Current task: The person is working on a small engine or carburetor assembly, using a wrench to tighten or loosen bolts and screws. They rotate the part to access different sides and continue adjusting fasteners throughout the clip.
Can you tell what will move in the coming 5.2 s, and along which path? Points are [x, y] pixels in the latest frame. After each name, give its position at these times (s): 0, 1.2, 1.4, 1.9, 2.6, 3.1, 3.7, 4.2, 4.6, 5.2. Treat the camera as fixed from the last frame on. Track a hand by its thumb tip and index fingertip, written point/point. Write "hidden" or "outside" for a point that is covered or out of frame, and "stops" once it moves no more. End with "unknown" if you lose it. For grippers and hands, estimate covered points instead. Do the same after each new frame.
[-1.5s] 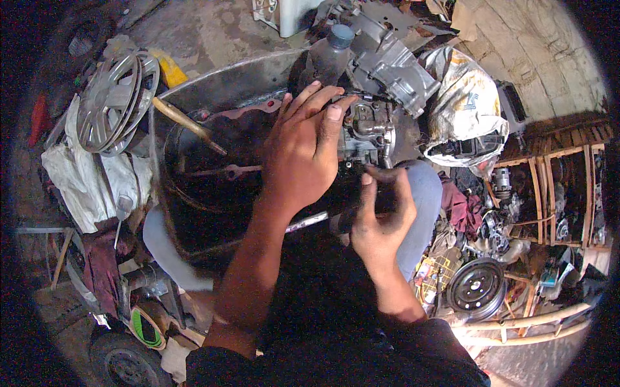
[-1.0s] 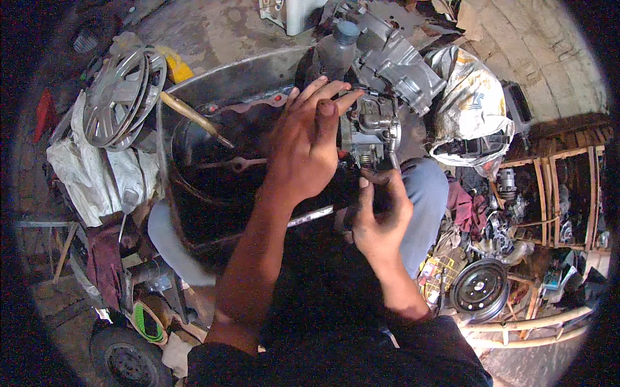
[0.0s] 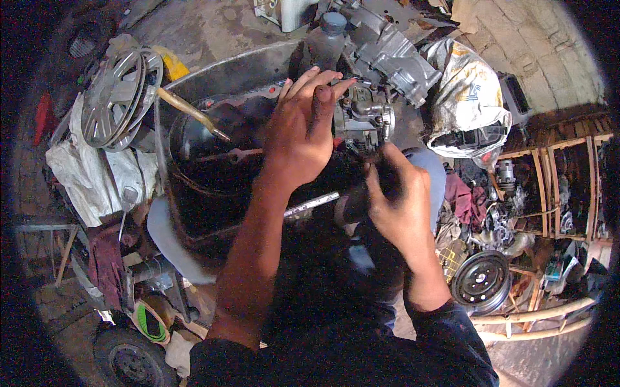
metal engine assembly with red housing: [343, 122] [319, 123] stops
slim metal hand tool: [360, 155] [358, 144] [348, 144] [346, 146] [356, 143] [360, 143] [368, 139] [367, 145] stops
left hand: [332, 92]/[350, 83] [312, 139]/[343, 84] [313, 141]/[343, 84] [310, 142]/[342, 83] [305, 141]/[342, 83] stops
right hand: [372, 167]/[375, 160] [369, 157]/[374, 156] [366, 161]/[371, 159] [367, 159]/[372, 160] [369, 152]/[375, 156] [370, 158]/[376, 160] [378, 151]/[380, 149] [380, 156]/[384, 156] [381, 160]/[383, 164] [380, 162]/[379, 150]

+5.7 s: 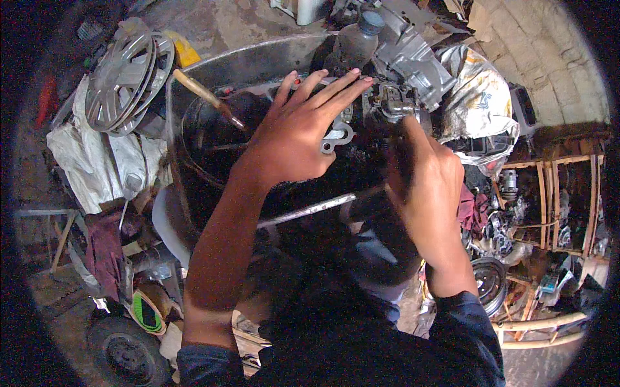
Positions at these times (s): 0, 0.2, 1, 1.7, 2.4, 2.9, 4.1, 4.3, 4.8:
metal engine assembly with red housing: [342, 123] [344, 132] [350, 135] [350, 140] [351, 141] [348, 139] stops
slim metal hand tool: [391, 156] [391, 160] [391, 171] [376, 158] [380, 165] [374, 155] [376, 156] [361, 160] [375, 162]
left hand: [328, 143]/[368, 80] [330, 145]/[371, 83] [323, 158]/[374, 95] [323, 158]/[377, 105] [328, 160]/[375, 106] [325, 158]/[373, 102] [321, 155]/[371, 98] [319, 152]/[373, 100] [320, 158]/[372, 101]
right hand: [402, 158]/[405, 133] [402, 161]/[408, 141] [398, 191]/[400, 174] [383, 177]/[380, 170] [389, 180]/[384, 173] [389, 169]/[382, 163] [388, 174]/[384, 166] [385, 187]/[380, 178] [387, 180]/[385, 164]

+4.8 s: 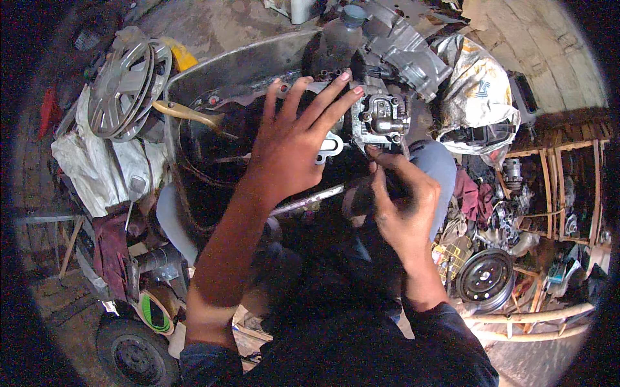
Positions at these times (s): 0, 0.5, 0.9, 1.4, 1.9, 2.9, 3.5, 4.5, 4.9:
slim metal hand tool: [364, 151] [366, 156] [366, 153] [359, 139] [425, 108] [374, 85] [366, 82] [371, 85] [369, 88]
left hand: [313, 151]/[357, 92] [310, 148]/[349, 86] [325, 157]/[352, 83] [330, 155]/[345, 81] [351, 159]/[345, 76] [358, 152]/[348, 79] [356, 154]/[348, 79] [351, 159]/[346, 84] [358, 156]/[347, 80]
right hand: [378, 168]/[374, 152] [373, 168]/[371, 153] [378, 170]/[371, 158] [371, 152]/[368, 145] [440, 120]/[437, 112] [382, 90]/[387, 77] [381, 86]/[389, 68] [385, 88]/[399, 71] [386, 93]/[392, 75]

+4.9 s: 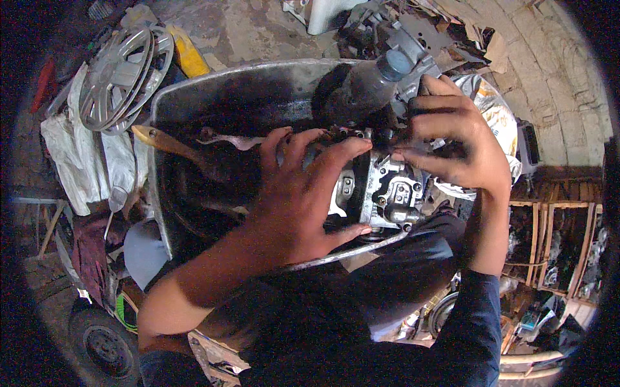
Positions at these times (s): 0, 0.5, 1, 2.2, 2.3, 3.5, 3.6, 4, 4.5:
metal engine assembly with red housing: [344, 185] [342, 186] [347, 191] [353, 196] stops
slim metal hand tool: [387, 157] [389, 147] [425, 180] [458, 185] [463, 183] [425, 223] [432, 254] [431, 243] [436, 230]
left hand: [358, 228]/[364, 145] [355, 229]/[361, 148] [353, 233]/[374, 164] [354, 231]/[382, 182] [354, 231]/[380, 181] [353, 230]/[382, 179] [353, 229]/[382, 178] [355, 229]/[382, 177] [352, 230]/[381, 182]
right hand: [405, 167]/[417, 146] [409, 155]/[419, 136] [440, 184]/[447, 161] [473, 201]/[477, 188] [475, 211]/[476, 203] [425, 232]/[430, 211] [425, 232]/[423, 214] [423, 234]/[420, 208] [431, 233]/[429, 221]

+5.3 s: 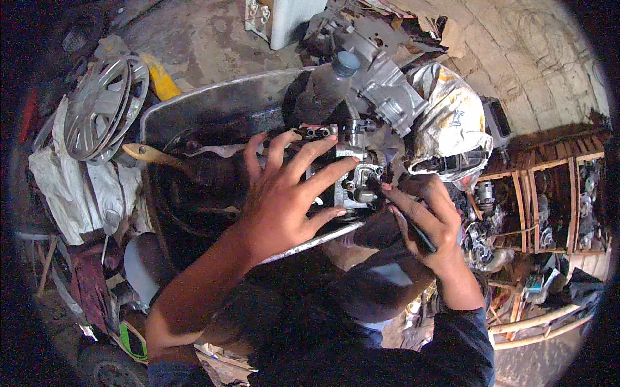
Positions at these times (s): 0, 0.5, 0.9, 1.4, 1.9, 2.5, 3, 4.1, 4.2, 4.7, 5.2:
slim metal hand tool: [409, 221] [420, 227] [395, 234] [427, 158] [415, 187] [420, 186] [417, 179] [410, 186] [418, 174] [411, 183] [413, 184]
left hand: [335, 216]/[349, 164] [335, 218]/[351, 170] [334, 219]/[349, 171] [333, 227]/[345, 173] [326, 230]/[339, 203] [324, 231]/[336, 206] [326, 230]/[332, 204] [325, 229]/[327, 192] [324, 229]/[325, 192] [328, 228]/[329, 194] [324, 231]/[329, 198]
right hand: [396, 211]/[386, 188] [400, 215]/[392, 196] [384, 222]/[377, 203] [403, 159]/[402, 146] [395, 200]/[386, 188] [391, 182]/[389, 180] [392, 177]/[388, 167] [389, 183]/[384, 170] [396, 173]/[392, 163] [385, 180]/[382, 167] [393, 195]/[387, 182]

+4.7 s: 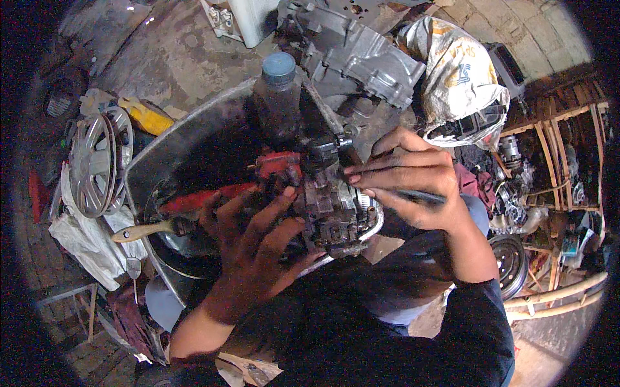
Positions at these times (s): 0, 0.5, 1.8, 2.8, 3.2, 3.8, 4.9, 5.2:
metal engine assembly with red housing: [308, 200] [311, 204] [304, 203] [290, 211] stops
slim metal hand tool: [400, 193] [404, 192] [378, 141] [351, 202] [359, 192] [353, 206] [366, 193] [357, 195]
left hand: [316, 252]/[300, 224] [314, 254]/[302, 227] [310, 252]/[289, 208] [309, 234]/[281, 212] [312, 232]/[285, 211] [308, 232]/[281, 213] [308, 233]/[289, 213] [311, 231]/[286, 209]
right hand: [367, 193]/[358, 180] [380, 209]/[369, 195] [373, 150]/[353, 135] [374, 204]/[356, 191] [373, 197]/[357, 186] [369, 210]/[350, 202] [371, 206]/[356, 197] [370, 196]/[356, 185]

